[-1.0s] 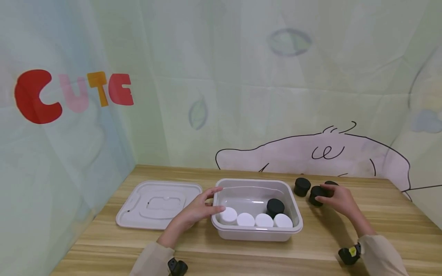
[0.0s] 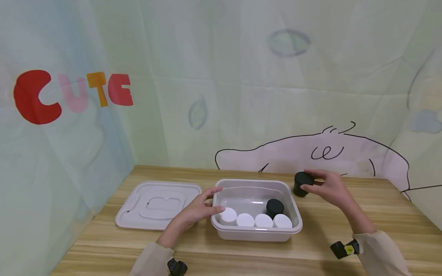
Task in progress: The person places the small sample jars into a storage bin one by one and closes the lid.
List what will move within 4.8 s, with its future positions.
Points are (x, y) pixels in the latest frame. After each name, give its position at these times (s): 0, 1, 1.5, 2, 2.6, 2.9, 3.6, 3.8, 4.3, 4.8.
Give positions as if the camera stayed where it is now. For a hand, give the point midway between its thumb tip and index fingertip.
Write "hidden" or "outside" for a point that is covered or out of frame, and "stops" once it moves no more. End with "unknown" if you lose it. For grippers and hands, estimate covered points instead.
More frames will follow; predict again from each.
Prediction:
small black jar: (303, 182) (263, 194) (258, 201) (259, 206) stops
right hand: (293, 178) (253, 190) (248, 197) (249, 202) (251, 194) (266, 184) (306, 177) (312, 177) (317, 180) (317, 184)

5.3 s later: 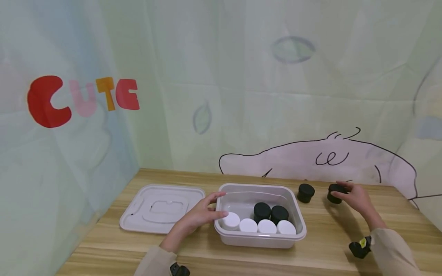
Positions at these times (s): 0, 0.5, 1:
small black jar: (336, 193) (333, 183) (315, 176)
right hand: (323, 186) (320, 175) (305, 169)

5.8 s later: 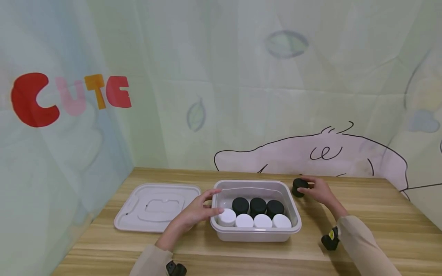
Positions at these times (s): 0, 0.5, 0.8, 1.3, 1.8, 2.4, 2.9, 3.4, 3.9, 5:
small black jar: (299, 187) (301, 184) (301, 179) (290, 178) (268, 185) (238, 192) (226, 196) (225, 201) (225, 203) hidden
left hand: (215, 198) (215, 198) (215, 198) (215, 198) (215, 199) (214, 198) (214, 198) (214, 198) (214, 198) (182, 193)
right hand: (289, 183) (292, 179) (292, 174) (282, 174) (260, 180) (229, 189) (217, 191) (216, 199) (218, 201) (199, 190)

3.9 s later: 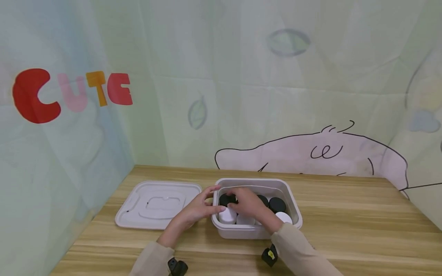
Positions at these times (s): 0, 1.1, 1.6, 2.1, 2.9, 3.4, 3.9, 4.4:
white plastic bin lid: (160, 205) (160, 205) (160, 205) (161, 205) (157, 203) (165, 185) (185, 183) (218, 184)
left hand: (216, 196) (183, 191) (155, 189) (135, 196) (127, 196) (126, 181) (144, 172) (172, 177)
right hand: (220, 199) (201, 187) (180, 193) (178, 204) (174, 205) (191, 190) (219, 183) (251, 179)

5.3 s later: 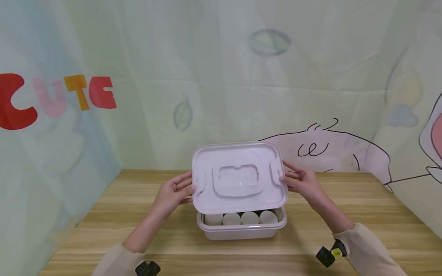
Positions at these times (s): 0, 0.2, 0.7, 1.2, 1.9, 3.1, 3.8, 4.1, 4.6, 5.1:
white plastic bin lid: (238, 179) (238, 175) (239, 172) (243, 175) (243, 185) (244, 188) (243, 192) (243, 195) (243, 198) (243, 200)
left hand: (187, 178) (187, 177) (187, 174) (187, 178) (190, 185) (194, 188) (198, 190) (199, 192) (200, 194) (200, 197)
right hand: (272, 170) (271, 172) (270, 173) (269, 177) (266, 175) (270, 175) (265, 184) (264, 186) (263, 188) (262, 191)

